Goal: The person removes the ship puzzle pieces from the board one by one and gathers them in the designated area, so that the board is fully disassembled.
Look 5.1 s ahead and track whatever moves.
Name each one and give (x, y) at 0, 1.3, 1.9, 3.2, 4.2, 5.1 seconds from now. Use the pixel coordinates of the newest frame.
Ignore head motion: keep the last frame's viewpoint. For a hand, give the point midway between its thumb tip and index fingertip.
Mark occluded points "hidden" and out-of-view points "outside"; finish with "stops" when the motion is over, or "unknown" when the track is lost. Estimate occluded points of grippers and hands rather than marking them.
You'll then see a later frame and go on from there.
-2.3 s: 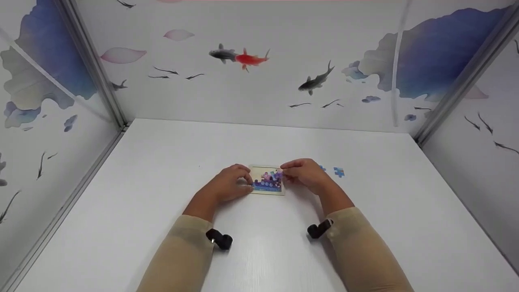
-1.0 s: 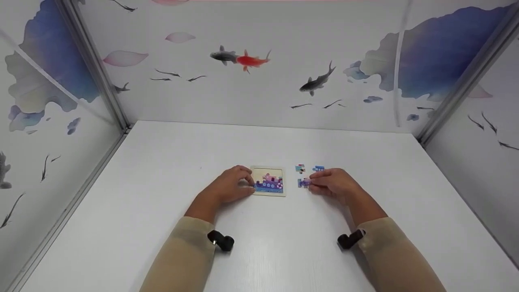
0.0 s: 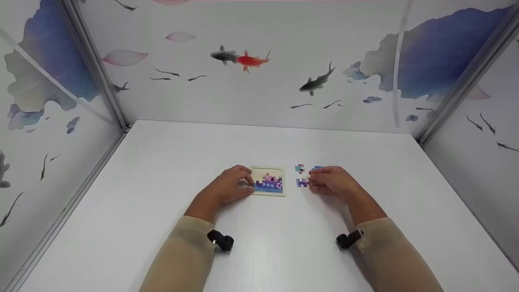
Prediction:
pink puzzle piece: (268, 178) (268, 178) (267, 178) (268, 178) (271, 175) (312, 174)
right hand: (313, 176) (276, 164) (275, 172) (274, 174) (276, 172) (317, 169)

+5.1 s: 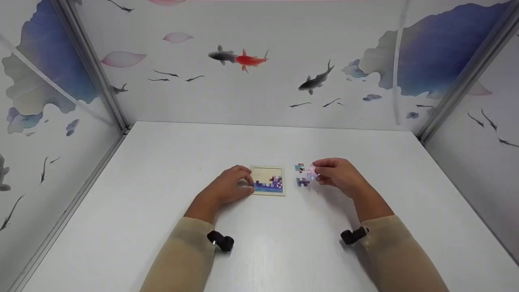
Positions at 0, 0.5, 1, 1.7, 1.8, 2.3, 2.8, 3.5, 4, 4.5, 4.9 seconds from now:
pink puzzle piece: (311, 173) (323, 180) (324, 183) (323, 183) (323, 183) (323, 182) (322, 183) (322, 183) hidden hidden hidden
right hand: (317, 168) (329, 174) (329, 178) (332, 176) (332, 175) (333, 174) (332, 174) (329, 174) (314, 172) (290, 169) (284, 170)

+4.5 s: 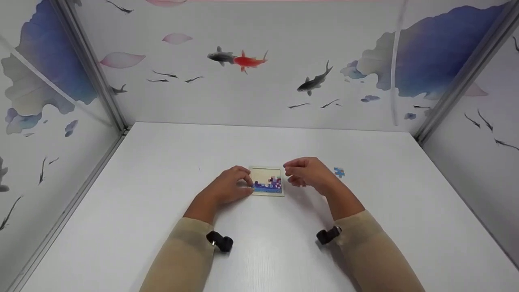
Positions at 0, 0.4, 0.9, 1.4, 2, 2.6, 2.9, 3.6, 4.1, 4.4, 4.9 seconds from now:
pink and dark purple puzzle piece: (275, 180) (275, 180) (275, 180) (275, 180) (275, 180) (275, 180) (275, 180) (275, 180) (277, 177) (281, 176) (302, 174)
right hand: (289, 170) (283, 171) (284, 176) (283, 177) (283, 177) (285, 176) (284, 177) (284, 177) (286, 174) (290, 172) (310, 171)

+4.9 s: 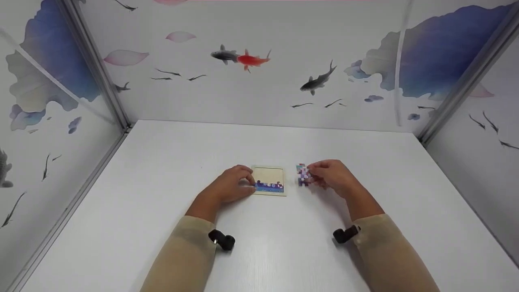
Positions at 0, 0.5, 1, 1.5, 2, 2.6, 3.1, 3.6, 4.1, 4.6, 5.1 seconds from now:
pink and dark purple puzzle piece: (304, 174) (337, 181) (344, 185) stops
right hand: (312, 171) (342, 175) (351, 179) (351, 180) (351, 180) (335, 177) (294, 186) (267, 175) (263, 170) (265, 177) (265, 181)

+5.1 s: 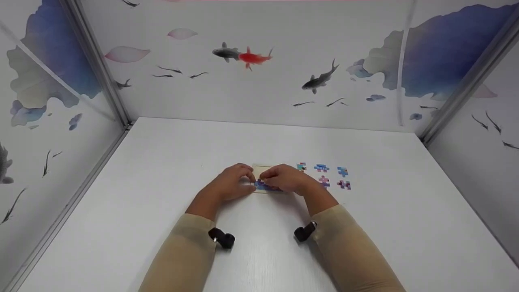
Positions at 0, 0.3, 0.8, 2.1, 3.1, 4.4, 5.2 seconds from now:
blue corner puzzle piece: (259, 186) (260, 185) (260, 185) (263, 180) (280, 176) (306, 195) (307, 197)
right hand: (266, 180) (265, 181) (265, 180) (269, 174) (286, 172) (313, 193) (304, 187)

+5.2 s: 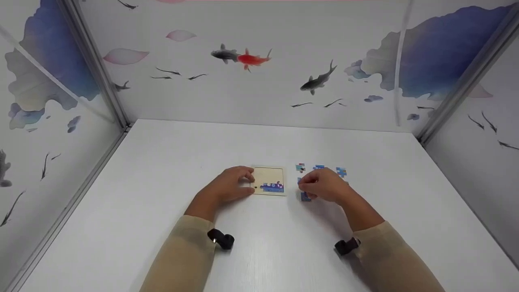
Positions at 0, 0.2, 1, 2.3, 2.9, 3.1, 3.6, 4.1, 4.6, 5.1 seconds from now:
blue ship hull puzzle piece: (268, 187) (268, 187) (268, 187) (268, 187) (269, 186) (269, 186) (269, 187) (287, 179) (315, 188) (328, 197)
right hand: (303, 188) (296, 187) (276, 181) (277, 188) (278, 187) (278, 185) (279, 183) (297, 177) (324, 185) (336, 192)

